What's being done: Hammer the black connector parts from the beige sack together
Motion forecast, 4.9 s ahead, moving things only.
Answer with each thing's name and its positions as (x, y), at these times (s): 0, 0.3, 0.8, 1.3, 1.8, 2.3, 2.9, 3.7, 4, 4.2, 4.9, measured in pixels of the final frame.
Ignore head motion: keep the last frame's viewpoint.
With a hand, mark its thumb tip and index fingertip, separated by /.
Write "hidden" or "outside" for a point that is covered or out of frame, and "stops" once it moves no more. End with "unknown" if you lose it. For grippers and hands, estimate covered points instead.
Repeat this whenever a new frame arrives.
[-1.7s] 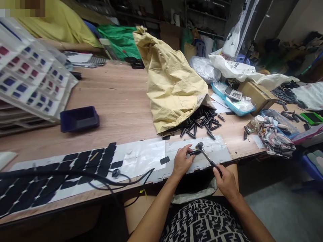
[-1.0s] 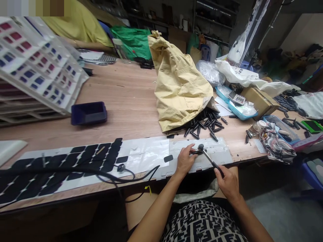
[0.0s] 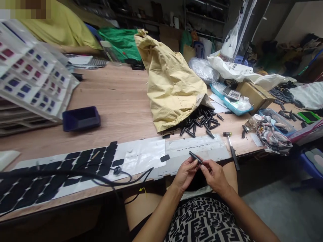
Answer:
small hammer with black grip: (232, 149) (232, 149) (232, 149) (232, 149) (232, 149) (232, 149) (232, 146) (232, 147) (219, 154) (211, 159) (205, 156)
black connector part: (196, 157) (195, 160) (198, 161) (197, 163) (197, 163) (199, 181) hidden hidden hidden hidden hidden
black connector part: (191, 134) (191, 134) (191, 134) (191, 134) (191, 134) (191, 134) (188, 132) (195, 147) stops
left hand: (198, 161)/(198, 157) (196, 161)/(195, 156) (201, 162)/(198, 159) (199, 162)/(197, 160) (197, 160)/(196, 161) (196, 169)/(193, 167) (194, 132)/(189, 137) (195, 149)/(194, 147) stops
right hand: (202, 167)/(200, 165) (202, 165)/(201, 170) (204, 165)/(204, 172) (203, 167)/(204, 174) (205, 164)/(202, 173) (203, 181)/(207, 188) (229, 157)/(228, 157) (230, 159)/(229, 154) unknown

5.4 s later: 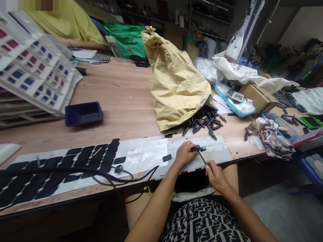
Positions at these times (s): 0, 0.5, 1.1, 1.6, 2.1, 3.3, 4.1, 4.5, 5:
small hammer with black grip: (204, 160) (221, 156) (221, 156) (220, 156) (220, 156) (213, 156) (221, 156) stops
black connector part: (199, 149) (200, 151) (196, 161) hidden hidden hidden hidden hidden hidden
black connector part: (185, 131) (185, 131) (185, 131) (186, 132) (199, 149) (199, 149) (198, 168) hidden hidden
black connector part: hidden (197, 130) (197, 130) (197, 130) (197, 130) (197, 130) (197, 130) (198, 130) (198, 142)
left hand: (197, 151)/(198, 150) (199, 153)/(199, 151) (200, 161)/(198, 158) (188, 133)/(185, 133) (199, 150)/(200, 147) (200, 150)/(200, 148) (203, 171)/(203, 165) (200, 132)/(197, 127) (198, 143)/(199, 140)
right hand: (207, 166)/(205, 166) (220, 160)/(219, 163) (221, 162)/(220, 164) (221, 161)/(221, 165) (221, 162)/(221, 165) (215, 162)/(214, 165) (221, 161)/(220, 167) stops

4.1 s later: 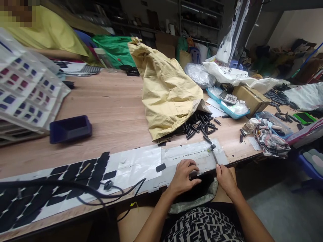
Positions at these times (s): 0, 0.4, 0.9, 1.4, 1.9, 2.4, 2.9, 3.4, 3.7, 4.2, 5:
small hammer with black grip: (216, 159) (216, 159) (215, 160) (213, 160) (208, 162) (213, 155) (213, 155) (214, 154) (214, 156) (209, 164) (213, 160)
black connector part: (191, 135) (192, 134) (192, 147) (194, 153) (194, 153) (195, 154) (192, 169) hidden hidden hidden hidden
black connector part: hidden hidden (189, 134) (189, 134) (189, 134) (189, 134) (189, 134) (193, 136) (194, 155) stops
left hand: (198, 177)/(198, 171) (194, 136)/(191, 132) (192, 148)/(193, 145) (195, 155)/(195, 152) (195, 154)/(196, 151) (196, 155)/(196, 152) (198, 170)/(198, 163) (193, 138)/(192, 138) (195, 156)/(194, 153) (195, 158)/(195, 155) (195, 159)/(195, 156)
right hand: (217, 165)/(217, 171) (217, 165)/(216, 171) (217, 165)/(216, 171) (215, 166)/(215, 174) (210, 167)/(211, 173) (215, 160)/(215, 169) (215, 159)/(215, 168) (216, 159)/(215, 168) (216, 160)/(216, 169) (212, 169)/(213, 176) (215, 165)/(215, 175)

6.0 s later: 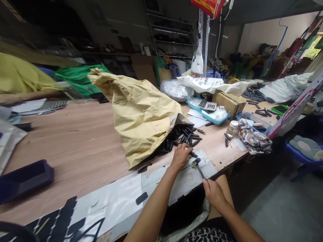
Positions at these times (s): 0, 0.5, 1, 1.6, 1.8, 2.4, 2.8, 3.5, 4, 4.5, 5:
small hammer with black grip: (202, 175) (202, 174) (197, 178) (205, 171) (208, 171) (208, 172) (208, 171) (209, 175) (198, 176) (195, 177) (200, 169)
black connector part: (193, 154) (185, 171) (183, 171) (185, 170) (184, 169) hidden hidden hidden hidden hidden hidden
black connector part: hidden hidden hidden hidden hidden hidden (182, 149) (185, 171) (184, 167) stops
left hand: (189, 155)/(193, 151) (184, 173)/(184, 170) (185, 173)/(185, 169) (184, 172)/(185, 169) (185, 173)/(185, 171) (180, 151)/(181, 145) (183, 150)/(181, 149) (184, 174)/(184, 168) (184, 169)/(184, 165) stops
right hand: (205, 179)/(205, 188) (205, 180)/(205, 188) (200, 184)/(202, 189) (207, 179)/(208, 185) (210, 180)/(211, 185) (209, 180)/(210, 184) (209, 180)/(209, 183) (209, 186)/(208, 184) (201, 188)/(200, 186) (198, 188)/(198, 184) (201, 177)/(202, 182)

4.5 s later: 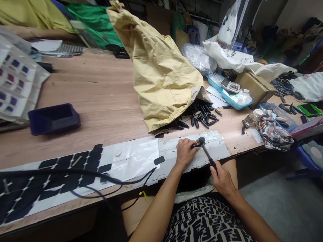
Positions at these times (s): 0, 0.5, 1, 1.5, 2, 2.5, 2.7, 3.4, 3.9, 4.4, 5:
small hammer with black grip: (209, 157) (215, 151) (219, 148) (218, 149) (216, 156) (212, 159) (211, 159) (222, 154) (222, 154) (222, 153) (216, 157)
black connector part: (178, 128) (178, 128) (178, 128) (182, 134) (197, 148) (196, 148) (195, 148) (197, 160) hidden hidden hidden
black connector part: (183, 124) (183, 124) (183, 124) (183, 124) (183, 124) (183, 124) (183, 124) (183, 124) (184, 126) (181, 131) (194, 148)
left hand: (198, 147)/(197, 144) (198, 147)/(197, 144) (197, 163)/(197, 153) (181, 136)/(182, 134) (197, 150)/(198, 147) (198, 150)/(198, 147) (197, 150)/(198, 147) (199, 162)/(200, 159) (189, 129)/(186, 125) (184, 133)/(181, 130) (195, 149)/(194, 147)
right hand: (212, 167)/(210, 163) (216, 158)/(215, 163) (219, 153)/(218, 162) (219, 155)/(217, 164) (218, 163)/(219, 170) (217, 166)/(217, 173) (215, 167)/(215, 173) (224, 162)/(221, 166) unknown

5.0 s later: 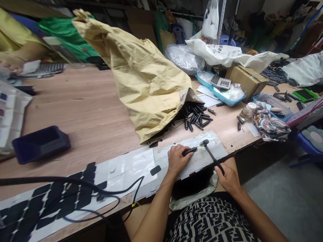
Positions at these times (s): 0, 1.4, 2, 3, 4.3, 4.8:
small hammer with black grip: (213, 157) (220, 152) (220, 152) hidden (219, 150) (219, 149)
black connector part: (190, 151) (194, 167) hidden hidden hidden hidden
black connector part: (186, 124) (186, 124) (186, 125) (194, 150) (193, 151) hidden
left hand: (191, 152)/(190, 150) (198, 168)/(197, 165) (186, 129)/(184, 129) (191, 153)/(193, 150) (192, 154)/(193, 151) (195, 163)/(194, 155)
right hand: (217, 166)/(218, 172) (223, 161)/(223, 165) (223, 161)/(222, 166) unknown

